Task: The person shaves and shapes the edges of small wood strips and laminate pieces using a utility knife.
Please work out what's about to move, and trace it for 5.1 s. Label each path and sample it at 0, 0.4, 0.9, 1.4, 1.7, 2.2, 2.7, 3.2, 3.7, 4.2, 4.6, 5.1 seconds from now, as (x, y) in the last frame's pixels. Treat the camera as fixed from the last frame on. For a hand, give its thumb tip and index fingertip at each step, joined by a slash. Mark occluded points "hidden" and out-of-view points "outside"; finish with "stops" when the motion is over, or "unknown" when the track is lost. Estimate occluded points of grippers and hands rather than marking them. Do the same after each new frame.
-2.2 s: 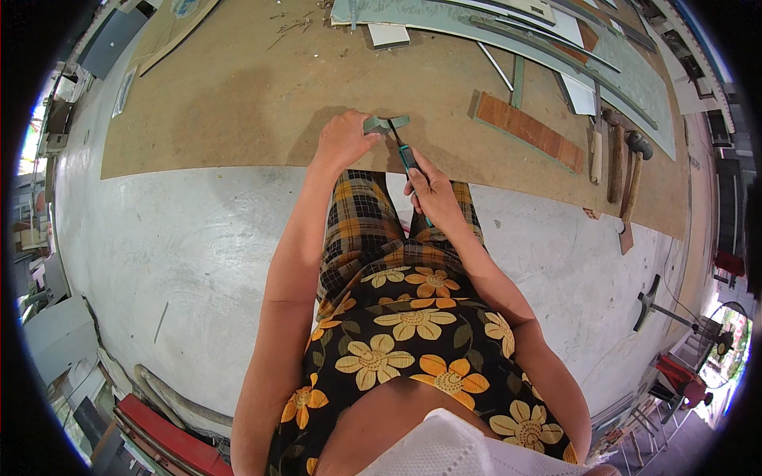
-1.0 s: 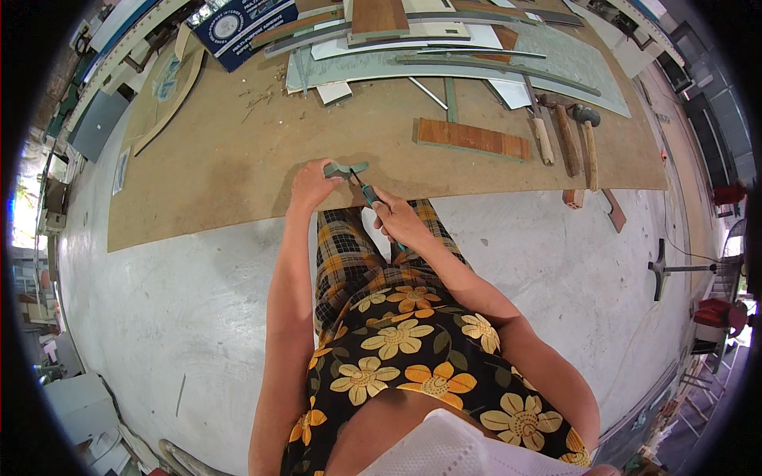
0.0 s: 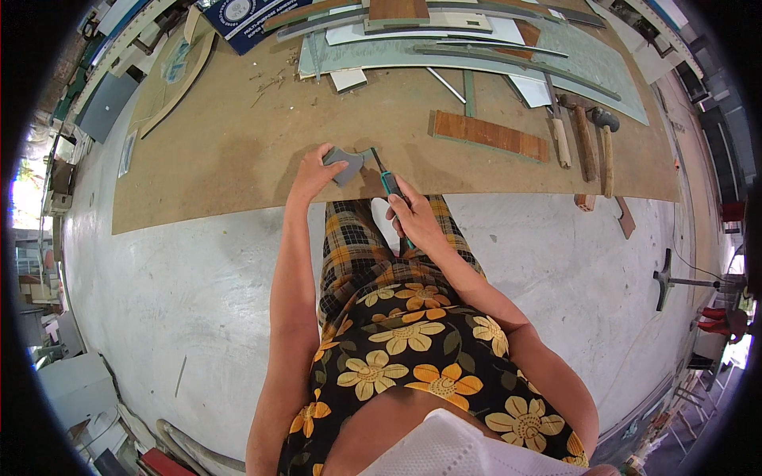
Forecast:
teal and black utility knife: (392, 186) (391, 190) (378, 187) (378, 186) (378, 185) (378, 182) (386, 185) (379, 182) (376, 176) stops
left hand: (342, 164)/(333, 150) (349, 174)/(329, 142) stops
right hand: (390, 197)/(391, 176) (388, 200)/(392, 179) (378, 199)/(381, 178) (380, 199)/(381, 177) (378, 194)/(380, 174) (379, 193)/(380, 177) (389, 199)/(389, 178) (382, 192)/(380, 170) (378, 185)/(377, 164) stops

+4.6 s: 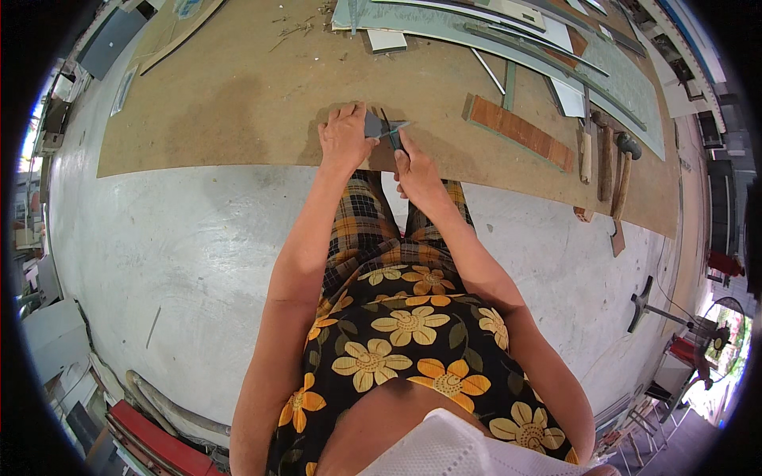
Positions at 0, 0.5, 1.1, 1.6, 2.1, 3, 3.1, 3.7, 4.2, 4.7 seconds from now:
teal and black utility knife: (396, 143) (398, 144) (404, 155) (413, 172) (414, 164) (401, 157) (401, 157) (401, 150) (401, 156) (411, 155)
left hand: (372, 144)/(360, 105) (373, 143)/(359, 103) (371, 141)/(359, 102) (371, 141)/(350, 97) (367, 142)/(357, 103) (366, 138)/(361, 124) (367, 138)/(361, 123) (369, 139)/(361, 123) (368, 136)/(359, 120) (366, 136)/(358, 118)
right hand: (398, 154)/(401, 137) (400, 158)/(403, 139) (406, 165)/(409, 142) (413, 184)/(415, 158) (415, 177)/(416, 152) (404, 172)/(407, 146) (404, 171)/(406, 146) (405, 163)/(404, 138) (402, 167)/(403, 144) (414, 168)/(412, 147)

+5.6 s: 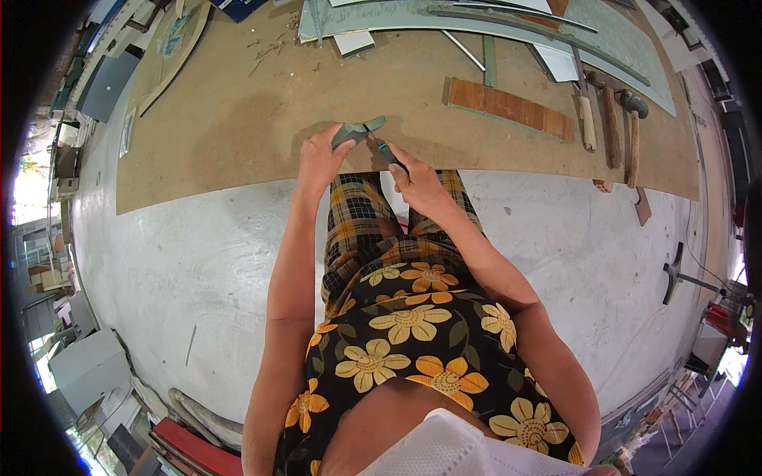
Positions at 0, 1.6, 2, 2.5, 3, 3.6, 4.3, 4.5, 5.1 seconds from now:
small curved grey-green laminate piece: (355, 132) (369, 147) (367, 146) (368, 145) (367, 146) (367, 145) stops
teal and black utility knife: (388, 154) (404, 169) (389, 164) (391, 163) (385, 155) (384, 151) (391, 161) (384, 149) (391, 157)
left hand: (351, 143)/(341, 128) (371, 170)/(363, 142) (369, 172)/(354, 131) stops
right hand: (392, 165)/(388, 141) (408, 183)/(407, 155) (396, 181)/(393, 153) (396, 180)/(393, 152) (388, 169)/(388, 143) (389, 166)/(389, 142) (395, 175)/(395, 148) (389, 163)/(389, 139) (394, 170)/(394, 144)

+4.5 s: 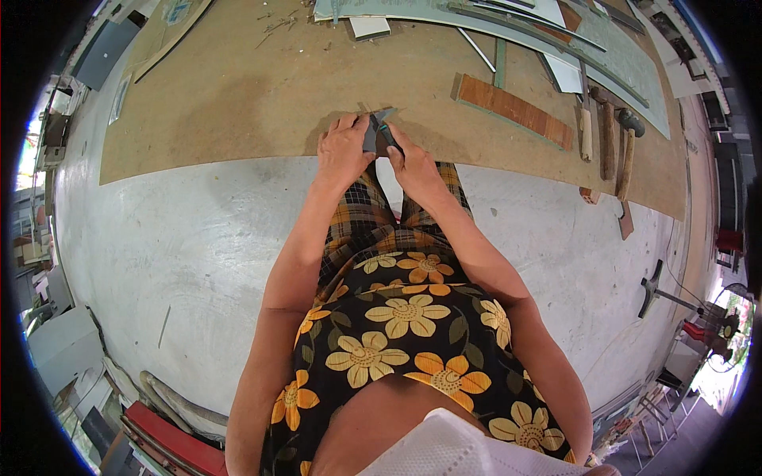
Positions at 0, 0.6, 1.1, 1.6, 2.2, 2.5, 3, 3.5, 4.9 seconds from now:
small curved grey-green laminate piece: (372, 128) (374, 126) (376, 125) (363, 112) (378, 102) (386, 111) (385, 111) (387, 112) (364, 105)
teal and black utility knife: (387, 136) (393, 145) (403, 159) (408, 150) (418, 144) (403, 150) (402, 147) (400, 144) (482, 118)
right hand: (391, 151)/(393, 126) (395, 158)/(398, 132) (406, 175)/(406, 145) (409, 163)/(410, 136) (415, 160)/(419, 134) (404, 166)/(406, 137) (403, 166)/(405, 137) (399, 159)/(403, 133) (477, 133)/(490, 117)

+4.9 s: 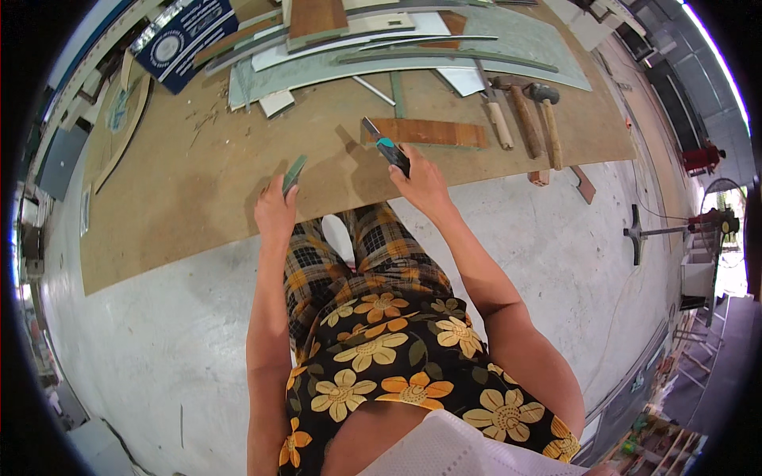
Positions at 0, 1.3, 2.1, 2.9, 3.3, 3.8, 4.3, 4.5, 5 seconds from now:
small curved grey-green laminate piece: (292, 175) (292, 177) (296, 170) (299, 169) (302, 154) (304, 154) (309, 156) stops
teal and black utility knife: (391, 152) (443, 103) (457, 111) stops
long thin file with pale wooden handle: (492, 105) (492, 105) (500, 105) (421, 136) (324, 183) (328, 190) (332, 196) (305, 170) (307, 170)
left hand: (294, 188)/(281, 177) (293, 192)/(281, 176) (298, 186)/(283, 170) (302, 184)/(288, 165) (300, 175)/(290, 160) (297, 177)/(290, 161) (304, 178)/(293, 175) stops
right hand: (393, 168)/(402, 148) (447, 117)/(454, 104) (506, 128)/(515, 128) (437, 156)/(434, 161) (345, 203)/(349, 199) (355, 211)/(356, 202) (357, 215)/(358, 206) (332, 190)/(337, 186) (332, 192)/(336, 189)

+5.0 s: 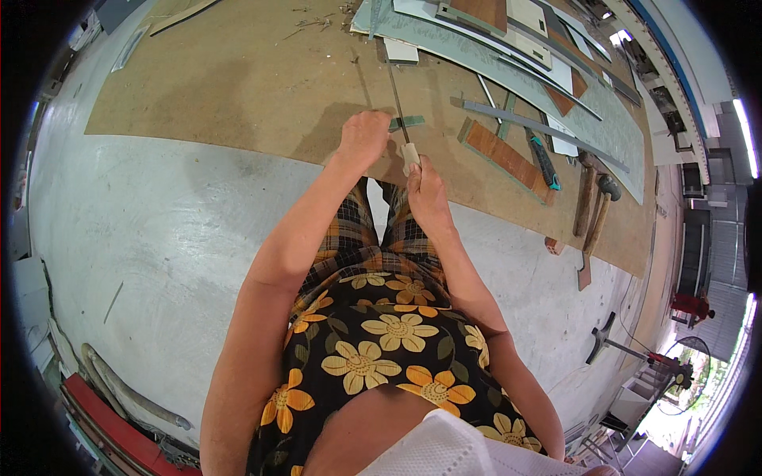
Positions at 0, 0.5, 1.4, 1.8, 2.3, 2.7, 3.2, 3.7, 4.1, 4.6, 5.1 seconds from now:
long thin file with pale wooden handle: (405, 133) (403, 123) (403, 121) (407, 134) (422, 189) (412, 147) (412, 152) (423, 177) (407, 134) (415, 165) (425, 171)
right hand: (412, 166)/(413, 165) (405, 150)/(410, 155) (410, 157)/(415, 155) (408, 162)/(416, 159) (429, 222)/(434, 215) (419, 181)/(425, 178) (419, 185)/(423, 177) (429, 208)/(433, 199) (411, 163)/(416, 160) (419, 195)/(424, 188) (432, 202)/(439, 198)

